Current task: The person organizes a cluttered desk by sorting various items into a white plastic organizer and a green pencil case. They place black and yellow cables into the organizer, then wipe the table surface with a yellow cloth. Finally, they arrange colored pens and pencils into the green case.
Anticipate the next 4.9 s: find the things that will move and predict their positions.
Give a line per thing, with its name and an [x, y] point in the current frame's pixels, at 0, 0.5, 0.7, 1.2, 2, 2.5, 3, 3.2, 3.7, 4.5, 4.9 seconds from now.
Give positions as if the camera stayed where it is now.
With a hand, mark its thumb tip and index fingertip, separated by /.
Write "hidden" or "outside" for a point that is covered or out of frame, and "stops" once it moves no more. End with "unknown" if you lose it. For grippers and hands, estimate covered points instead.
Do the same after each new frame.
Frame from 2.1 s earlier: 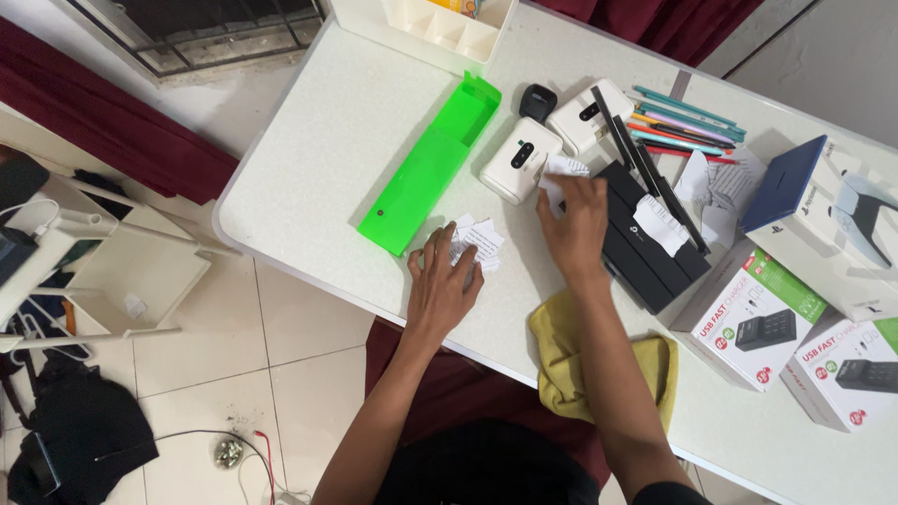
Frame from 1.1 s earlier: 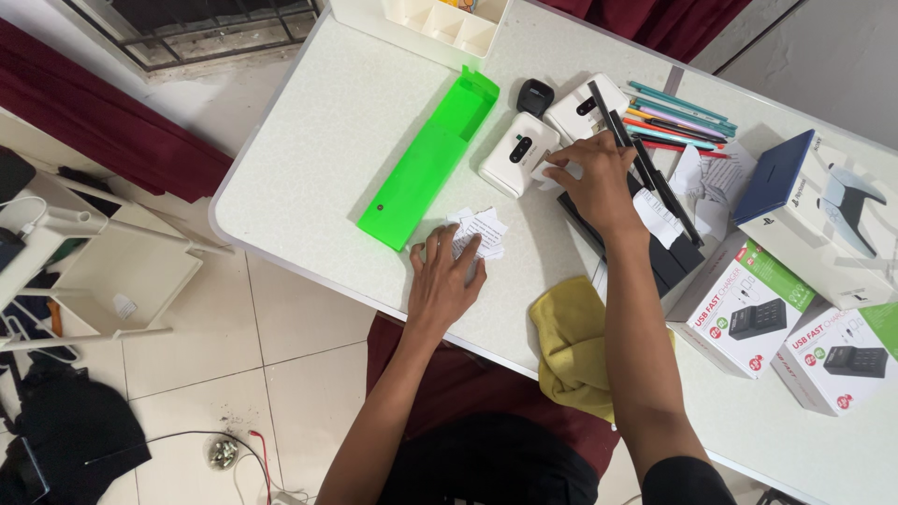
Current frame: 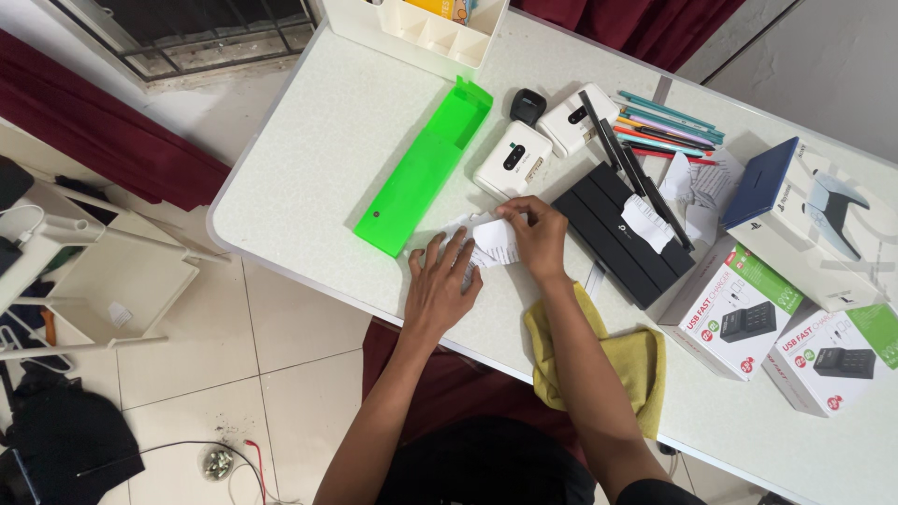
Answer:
white paper scrap: [494, 241] [485, 237] [486, 238] [476, 242] [476, 242] [492, 245] hidden hidden hidden hidden hidden
white paper scrap: [647, 223] [647, 223] [647, 223] [647, 223] [647, 223] [647, 223] [648, 215] [664, 233] stops
left hand: [475, 272]/[468, 244] [471, 266]/[458, 236] [470, 274]/[455, 238] [472, 272]/[455, 235] [481, 270]/[454, 239] [482, 258]/[464, 237] [628, 254]/[625, 225] [661, 251]/[665, 217] [659, 251]/[661, 233] stops
right hand: [503, 210]/[504, 207] [501, 208]/[504, 203] [503, 212]/[507, 206] [481, 230]/[487, 217] [481, 231]/[487, 213] [536, 200]/[533, 190] [668, 204]/[669, 196] [701, 212]/[704, 201] [716, 187]/[733, 169] [677, 192]/[695, 193] [711, 194]/[718, 190]

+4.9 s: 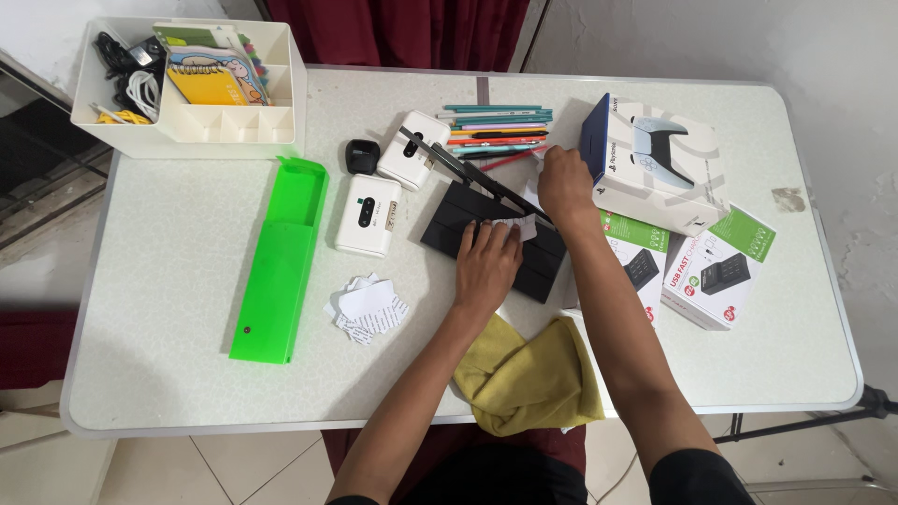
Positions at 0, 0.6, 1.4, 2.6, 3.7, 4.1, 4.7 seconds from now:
white paper scrap: [518, 227] [508, 232] [380, 272] [351, 285] hidden hidden hidden
bunch of torn white paper: [539, 166] [538, 166] [433, 249] [406, 271] [388, 286] hidden hidden
left hand: [518, 244]/[513, 229] [506, 246]/[507, 238] [370, 291]/[365, 287] [344, 305]/[328, 297] [362, 316]/[352, 294] [393, 324]/[342, 286] [404, 327]/[341, 281]
right hand: [549, 171]/[554, 165] [559, 173]/[563, 153] [448, 257]/[443, 246] [411, 280]/[413, 269] [395, 286]/[394, 267] [384, 292]/[373, 278] [391, 295]/[390, 277]

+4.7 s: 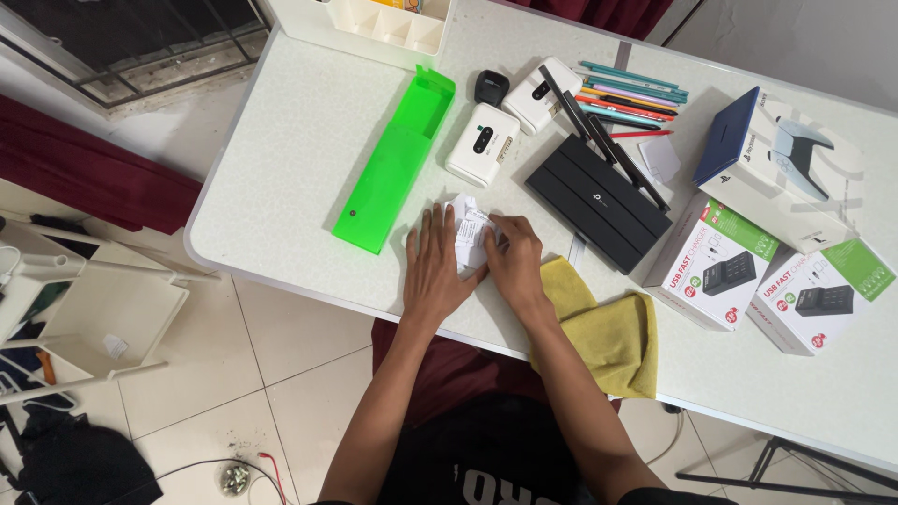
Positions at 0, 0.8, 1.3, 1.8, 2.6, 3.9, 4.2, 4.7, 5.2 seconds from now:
white paper scrap: [658, 159] [658, 159] [658, 159] [658, 159] [655, 164] [565, 185] [497, 209] [470, 219] hidden
black router with antennas: [599, 203] [599, 203] [593, 194] [597, 207] [581, 216] [583, 208] stops
left hand: [488, 267]/[446, 205] [485, 259]/[463, 221] [594, 227]/[591, 192] [646, 215]/[651, 176] [628, 223]/[631, 190] [554, 219]/[558, 198] [478, 230]/[473, 208] [478, 249]/[431, 198] [485, 264]/[435, 203]
right hand: [487, 232]/[490, 216] [527, 227]/[534, 204] [650, 189]/[651, 170] [690, 194]/[685, 156] [645, 190]/[651, 164] [589, 190]/[596, 168] [515, 214]/[517, 190] [500, 223]/[501, 198] [491, 229]/[488, 207]

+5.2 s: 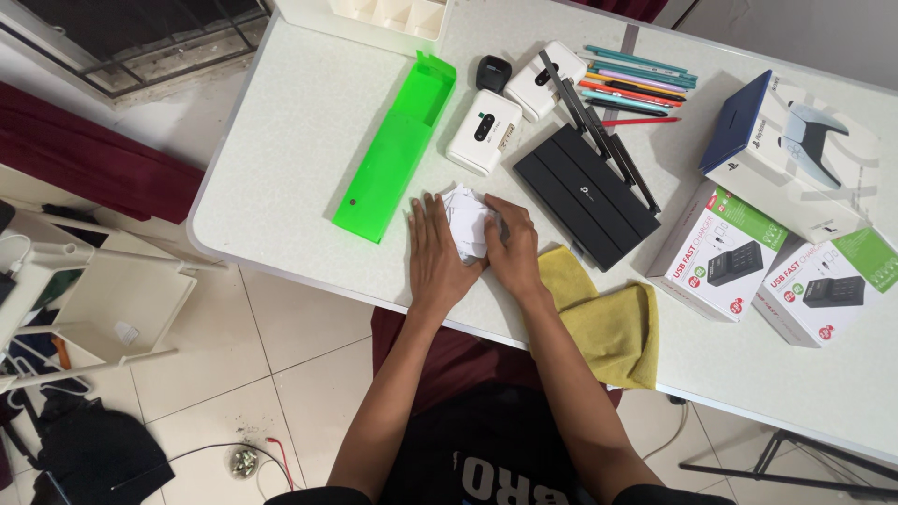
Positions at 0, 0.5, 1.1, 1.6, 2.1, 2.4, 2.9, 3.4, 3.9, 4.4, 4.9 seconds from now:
pile of white paper scraps: [464, 220] [464, 226] [463, 225] [460, 221] [460, 228] [465, 232] [402, 216] [288, 226] [230, 225] [209, 223] [223, 219]
left hand: [486, 255]/[434, 194] [479, 262]/[433, 199] [477, 263]/[433, 198] [485, 261]/[430, 198] [490, 261]/[429, 199] [501, 276]/[432, 198] [381, 228]/[352, 203] [258, 245]/[226, 231] [202, 246]/[168, 244] [190, 248]/[158, 243] [199, 238]/[155, 231]
right hand: [491, 220]/[488, 198] [458, 233]/[469, 208] [452, 229]/[462, 203] [448, 226]/[461, 192] [444, 228]/[449, 207] [450, 223]/[455, 198] [400, 218]/[399, 184] [290, 230]/[264, 192] [225, 225]/[208, 190] [196, 232]/[175, 213] [210, 219]/[191, 208]

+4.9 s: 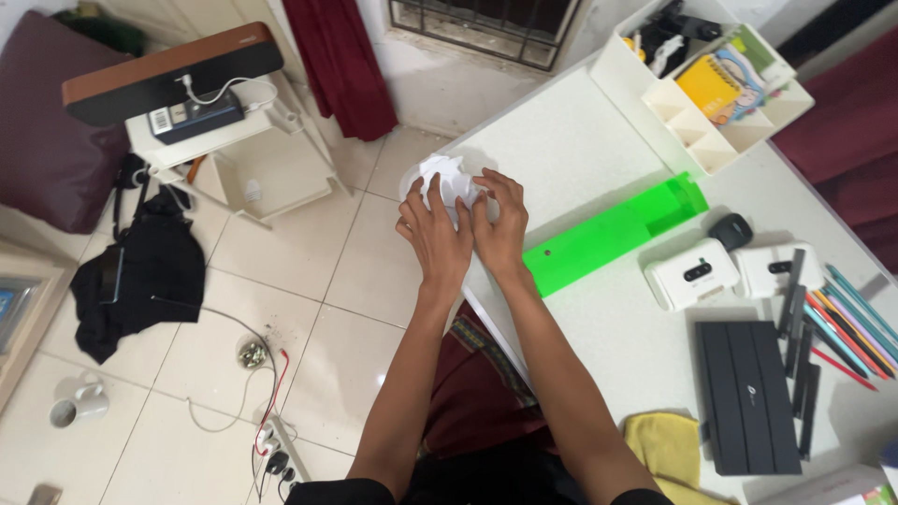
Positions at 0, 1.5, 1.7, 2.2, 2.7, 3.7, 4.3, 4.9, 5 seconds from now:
green pencil case: [613, 234] [650, 301] [637, 323] [633, 332] [651, 346] stops
black router with antennas: [748, 397] [748, 397] [748, 397] [748, 397] [748, 397] [777, 371] [816, 380] stops
bunch of colored pens and pencils: [850, 325] [850, 325] [850, 325] [850, 325] [850, 325] [850, 325] [846, 330] [828, 333] [829, 333]
left hand: [461, 204]/[437, 177] [618, 327]/[650, 274] [604, 341]/[644, 301] [594, 344]/[657, 303] [703, 379]/[730, 327] [724, 347]/[735, 304] [786, 414]/[806, 362] [787, 410]/[799, 357] [787, 410]/[799, 357]
right hand: [481, 197]/[476, 180] [726, 380]/[750, 365] [710, 409]/[735, 394] [722, 442]/[730, 443] [785, 458]/[813, 462] [755, 413]/[822, 399] [852, 393]/outside [844, 380]/[895, 334] [842, 380]/[886, 345]

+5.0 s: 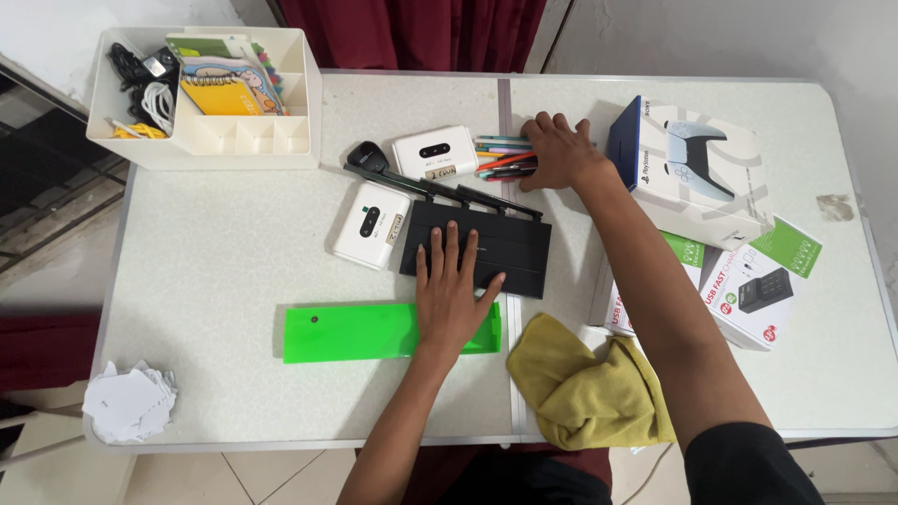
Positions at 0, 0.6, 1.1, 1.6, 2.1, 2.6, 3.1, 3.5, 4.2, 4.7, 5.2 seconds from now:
green pencil case: [391, 331] [391, 331] [391, 331] [391, 331] [391, 331] [391, 331] [391, 331] [391, 331] [396, 356] [406, 360] [421, 355]
bunch of colored pens and pencils: [515, 156] [530, 163] [529, 190] [469, 291] [455, 302] [472, 311] [472, 306] stops
yellow cloth: [588, 387] [588, 387] [588, 387] [588, 387] [588, 387] [599, 381] [617, 365] [620, 371] [630, 381] stops
left hand: [502, 276]/[471, 231] [503, 276]/[472, 231] [484, 271]/[464, 234] [405, 281]/[403, 262] [417, 297]/[418, 281] [428, 297]/[427, 282] [427, 294]/[427, 285] [423, 317]/[422, 308] [497, 382]/[445, 332] [508, 387]/[449, 336] [522, 379]/[462, 329]
right hand: [530, 197]/[530, 141] [538, 186]/[546, 161] [529, 228]/[542, 193] [482, 317]/[480, 287] [464, 327]/[458, 289] [511, 342]/[517, 318] [545, 358]/[547, 330] [537, 347]/[543, 328] [522, 326]/[521, 316] [520, 325]/[520, 315] [521, 305]/[519, 298]

